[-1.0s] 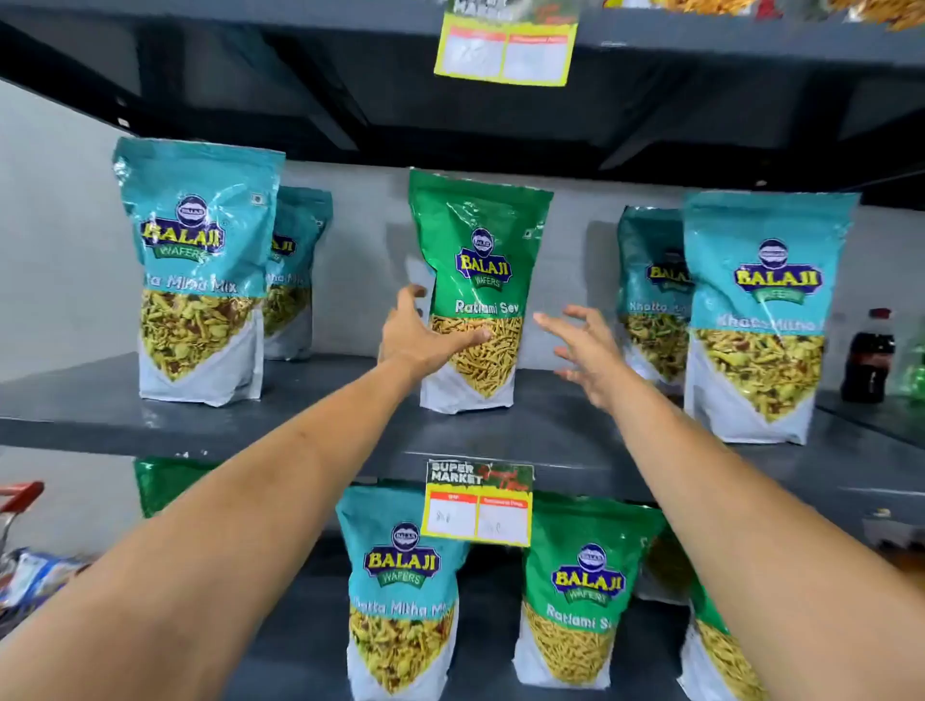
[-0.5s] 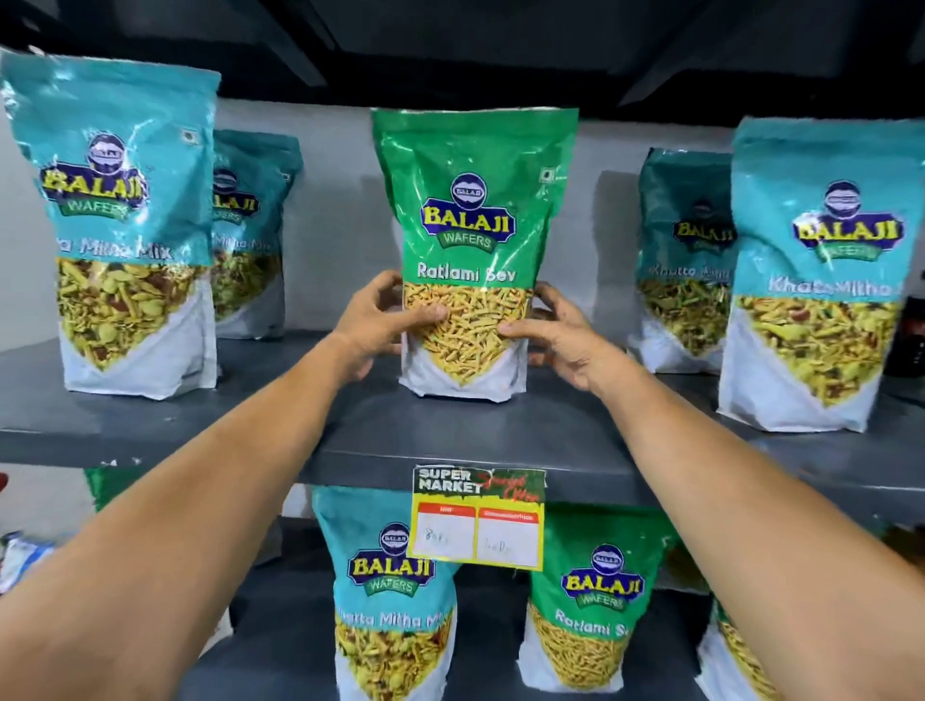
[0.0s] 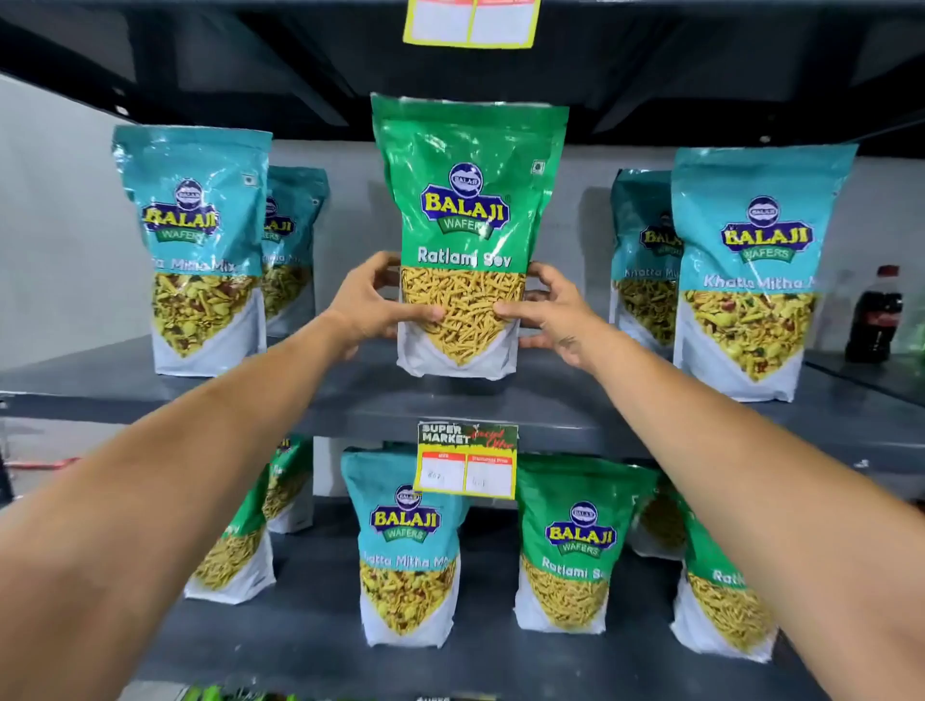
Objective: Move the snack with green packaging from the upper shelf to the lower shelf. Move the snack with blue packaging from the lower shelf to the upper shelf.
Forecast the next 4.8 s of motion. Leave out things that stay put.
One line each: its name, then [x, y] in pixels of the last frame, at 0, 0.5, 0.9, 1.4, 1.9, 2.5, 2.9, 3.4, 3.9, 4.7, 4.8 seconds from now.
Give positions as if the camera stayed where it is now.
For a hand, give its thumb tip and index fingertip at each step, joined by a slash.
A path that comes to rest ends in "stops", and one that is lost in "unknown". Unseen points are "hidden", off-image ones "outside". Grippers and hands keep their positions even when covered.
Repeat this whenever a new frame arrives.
green Balaji Ratlami Sev pouch: [464, 238] [419, 328] [291, 573] [272, 512] [270, 537] [272, 550] stops
blue Balaji Khatta Mitha Mix pouch: [406, 549] [406, 549] [406, 549] [406, 549] [406, 549] [408, 533] [416, 565] [436, 620] [447, 579] [471, 226] [467, 238]
left hand: [443, 316]/[421, 274] [385, 454]/[351, 355] [253, 689]/[250, 571] [248, 576]/[237, 527] [254, 595]/[227, 588] [406, 600]/[364, 564] [393, 650]/[376, 601] outside/[370, 643] outside/[350, 626] [449, 294]/[408, 256] [446, 302]/[411, 265]
right hand: [492, 315]/[510, 274] [479, 432]/[498, 357] [355, 650]/[384, 560] [306, 571]/[336, 531] [318, 598]/[335, 575] [419, 606]/[457, 550] [429, 642]/[450, 592] outside/[487, 656] outside/[520, 622] [494, 282]/[512, 265] [490, 289]/[508, 272]

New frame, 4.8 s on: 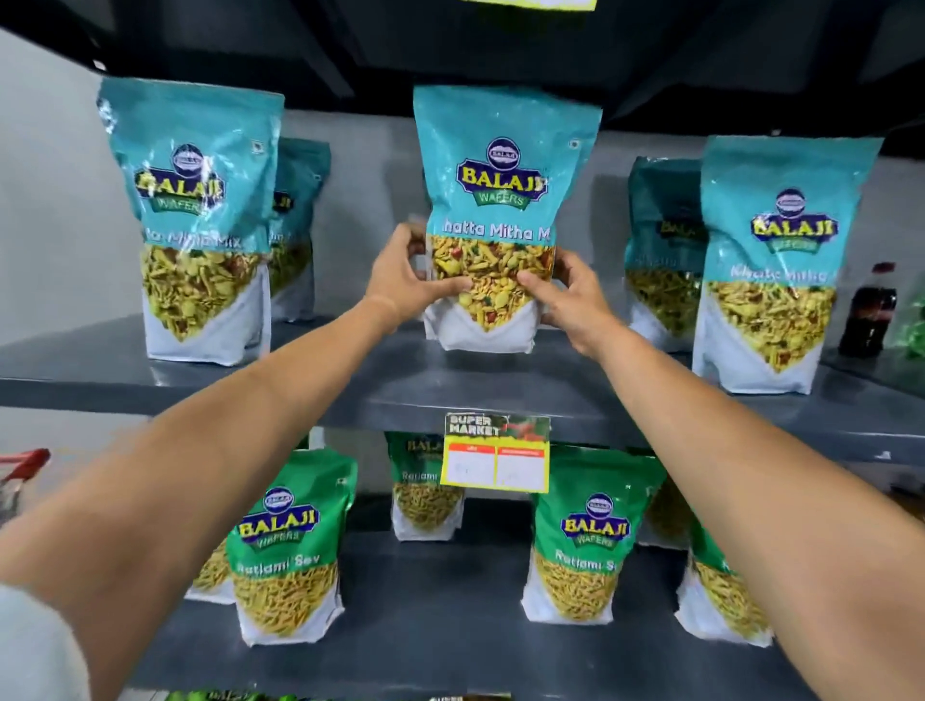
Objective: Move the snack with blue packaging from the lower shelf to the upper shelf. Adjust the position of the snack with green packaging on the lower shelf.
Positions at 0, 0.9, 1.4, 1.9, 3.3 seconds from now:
green Balaji Ratlami Sev pouch: [285, 545] [285, 545] [285, 545] [280, 535] [397, 528]
blue Balaji Khatta Mitha Mix pouch: [496, 220] [478, 341] stops
left hand: [470, 287]/[431, 247] [456, 412]/[407, 356] [318, 645]/[256, 592] [278, 605]/[228, 547] [369, 616]/[336, 560]
right hand: [517, 276]/[534, 258] [527, 399]/[545, 377] [420, 693]/[437, 620] [289, 613]/[337, 546] [416, 589]/[448, 557]

